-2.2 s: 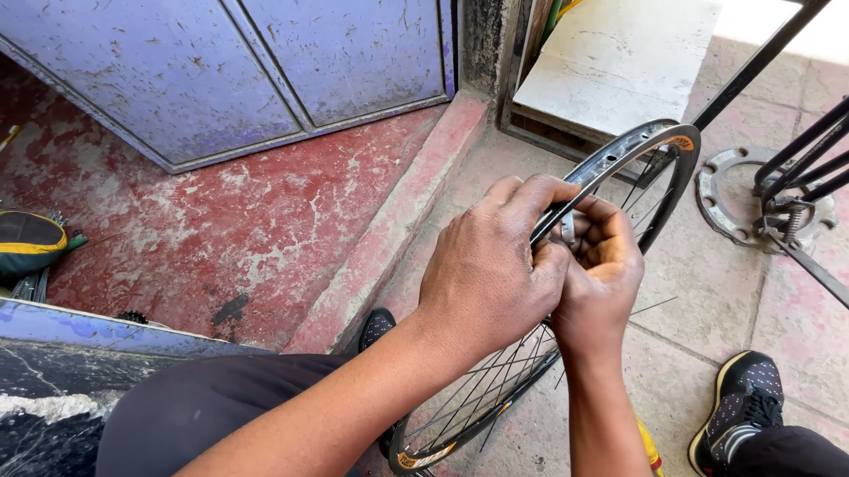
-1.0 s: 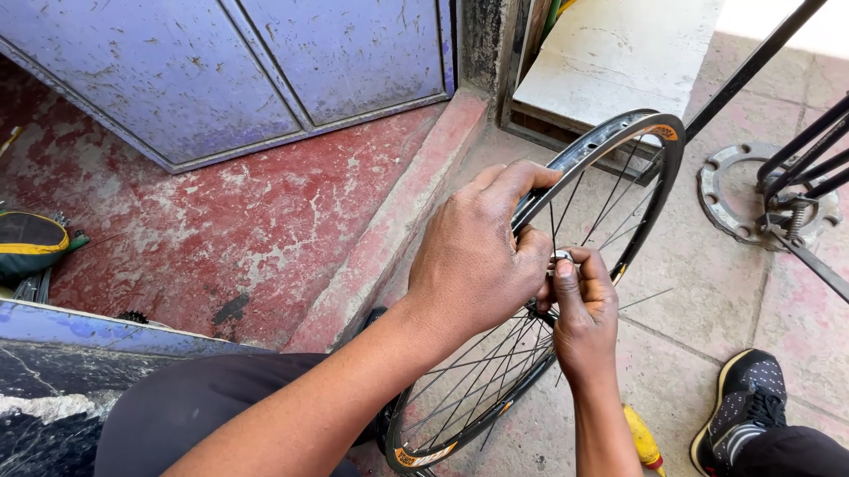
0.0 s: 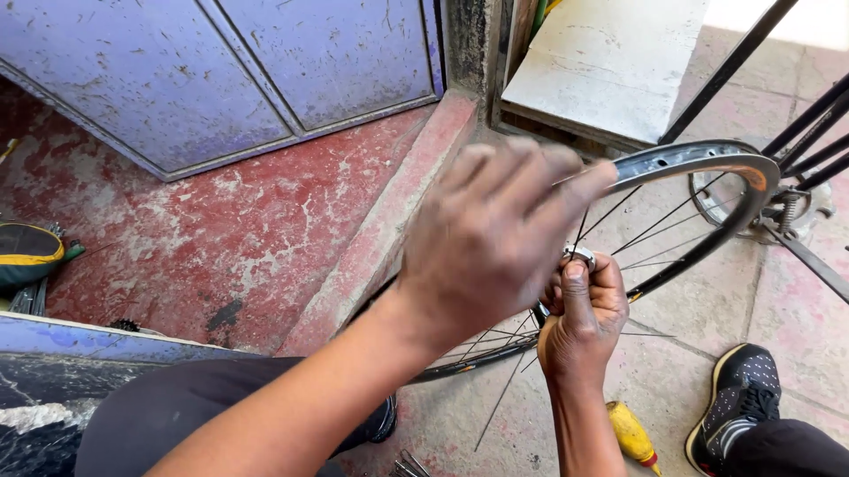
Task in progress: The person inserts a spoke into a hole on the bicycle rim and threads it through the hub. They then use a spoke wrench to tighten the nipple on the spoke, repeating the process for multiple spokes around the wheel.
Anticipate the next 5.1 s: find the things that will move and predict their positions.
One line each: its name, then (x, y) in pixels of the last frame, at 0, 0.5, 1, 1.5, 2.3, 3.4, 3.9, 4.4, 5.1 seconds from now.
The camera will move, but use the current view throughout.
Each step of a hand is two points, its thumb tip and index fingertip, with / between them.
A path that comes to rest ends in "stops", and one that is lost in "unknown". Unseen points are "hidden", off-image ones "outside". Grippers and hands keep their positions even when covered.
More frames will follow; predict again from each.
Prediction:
black bicycle wheel: (557, 272) (563, 272) (547, 291) (575, 295) (601, 293) (592, 294) stops
round silver spoke wrench: (578, 256) (578, 270) (741, 217) (724, 212) (790, 231) (775, 239) (777, 242) (773, 249) (770, 256)
left hand: (578, 202)/(608, 162) (574, 259)/(574, 231) (553, 238)/(574, 233) (620, 250)/(638, 240) (672, 253)/(670, 232) (671, 246)/(680, 251) (657, 251)/(690, 253) (677, 256)/(687, 262) (666, 253)/(691, 261)
right hand: (571, 262)/(576, 274) (559, 272)/(555, 282) (687, 190)/(721, 238) (712, 219)/(694, 245) (754, 230)/(740, 251) (742, 240)/(726, 257) (747, 239)/(718, 270) (743, 246)/(718, 277) (744, 258)/(716, 281)

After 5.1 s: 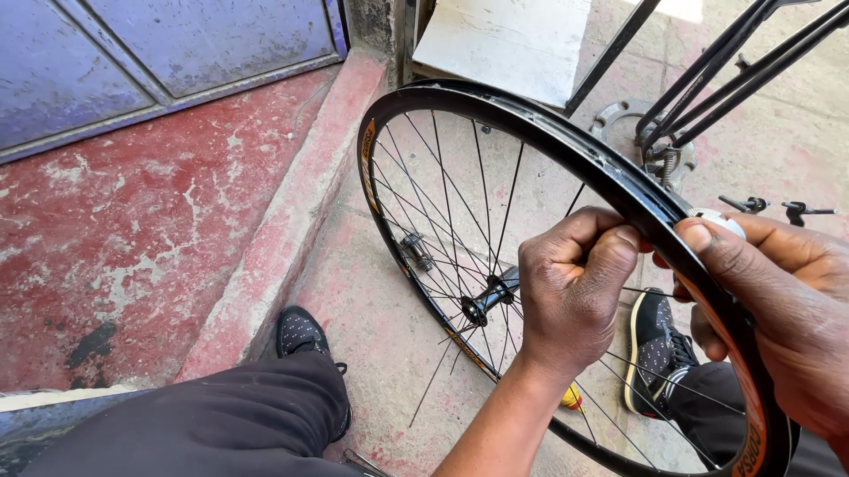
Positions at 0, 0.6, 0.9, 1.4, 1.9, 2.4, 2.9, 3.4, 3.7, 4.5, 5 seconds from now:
black bicycle wheel: (550, 281) (551, 281) (551, 281) (553, 280) (552, 277) (545, 276) (558, 283) (563, 262) (564, 261) (562, 225) (559, 227)
round silver spoke wrench: (718, 223) (717, 222) (719, 226) (720, 223) (728, 218) (722, 209) (606, 334) (568, 374) (596, 334) hidden hidden
yellow bottle with red cap: (570, 396) (570, 396) (570, 396) (570, 396) (570, 396) (570, 396) (570, 396) (549, 377) (576, 336) hidden hidden
left hand: (627, 229)/(650, 236) (640, 240)/(639, 238) (639, 238)/(653, 252) (642, 238)/(647, 246) (626, 249)/(641, 241) (645, 247)/(631, 220) (614, 235)/(616, 224) (617, 225)/(613, 223) (610, 220)/(607, 221) (626, 219)/(618, 210) (626, 217)/(621, 214)
right hand: (695, 227)/(665, 252) (697, 223)/(669, 252) (693, 226)/(668, 262) (697, 225)/(667, 253) (707, 222)/(679, 242) (708, 210)/(675, 242) (643, 253)/(639, 244) (552, 397)/(575, 364) (570, 349)/(595, 337) (595, 245)/(616, 243) (632, 208)/(655, 220)

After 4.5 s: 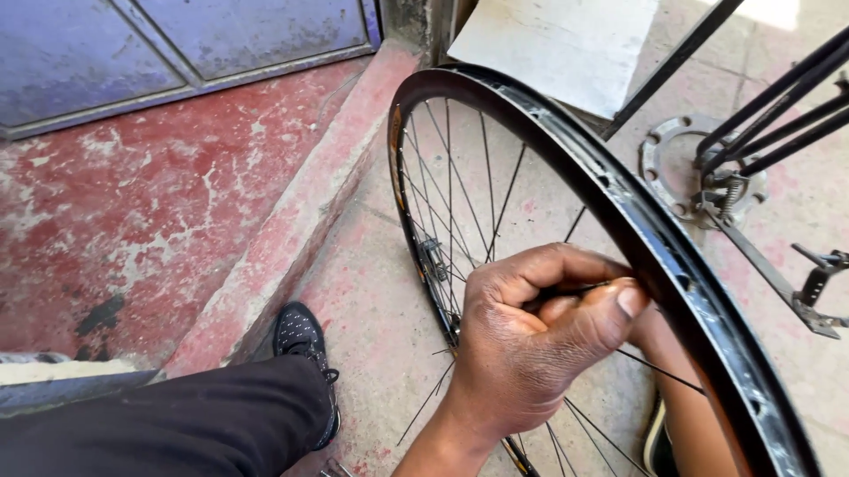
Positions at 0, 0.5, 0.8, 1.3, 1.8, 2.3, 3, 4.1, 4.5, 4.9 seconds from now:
black bicycle wheel: (557, 291) (552, 295) (541, 330) (544, 358) (586, 355) (595, 365) (593, 348) (570, 332) stops
round silver spoke wrench: hidden hidden (775, 178) (820, 301) outside outside outside outside stops
left hand: (638, 302)/(632, 283) (638, 299)/(636, 290) (633, 329)/(657, 319) (641, 402)/(649, 382) (630, 389)/(642, 413) (678, 393)/(662, 408) (679, 371)/(663, 371) (703, 364)/(714, 357) (713, 368)/(734, 361) (709, 367)/(727, 360)
right hand: (627, 279)/(653, 280) (676, 245)/(702, 262) (749, 172)/(745, 213) (784, 319)/(750, 343) (842, 302)/(794, 337) outside/(833, 371) outside/(800, 352) outside/(818, 347) outside/(828, 344) (839, 327)/(818, 348)

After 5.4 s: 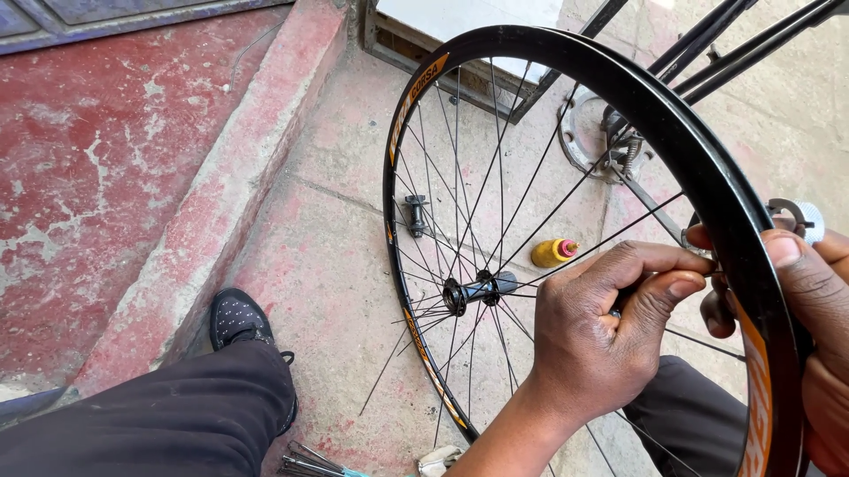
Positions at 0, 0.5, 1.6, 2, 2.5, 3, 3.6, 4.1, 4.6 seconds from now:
black bicycle wheel: (560, 265) (560, 266) (559, 270) (559, 272) (576, 291) (570, 286) (547, 288) (533, 291) (535, 290)
round silver spoke wrench: (795, 221) (795, 222) (797, 238) (792, 228) (772, 221) (787, 219) outside (755, 305) (761, 297)
left hand: (687, 268)/(701, 265) (687, 274)/(696, 267) (699, 296)/(707, 292) (694, 299)/(694, 292) (694, 302)/(694, 296) (648, 267)/(646, 255) (604, 256)/(601, 243) (618, 273)/(611, 253) (623, 268)/(617, 249)
right hand: (773, 237)/(743, 245) (763, 238)/(743, 254) (778, 256)/(743, 273) (780, 255)/(734, 237) (782, 243)/(682, 234) (749, 244)/(695, 232) (794, 298)/(714, 252) (724, 291)/(685, 245) (726, 290)/(685, 244)

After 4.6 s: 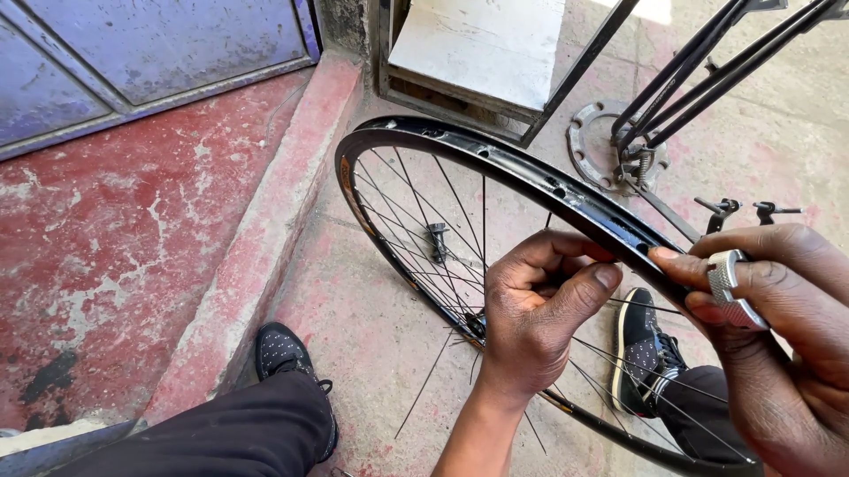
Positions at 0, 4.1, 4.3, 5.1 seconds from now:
black bicycle wheel: (537, 298) (507, 278) (515, 274) (518, 243)
round silver spoke wrench: (734, 288) (439, 411) stops
loose black spoke: hidden hidden (687, 266) (659, 311)
left hand: (615, 272)/(609, 256) (597, 270)/(592, 257) (611, 287)/(602, 274) (600, 300)/(591, 296)

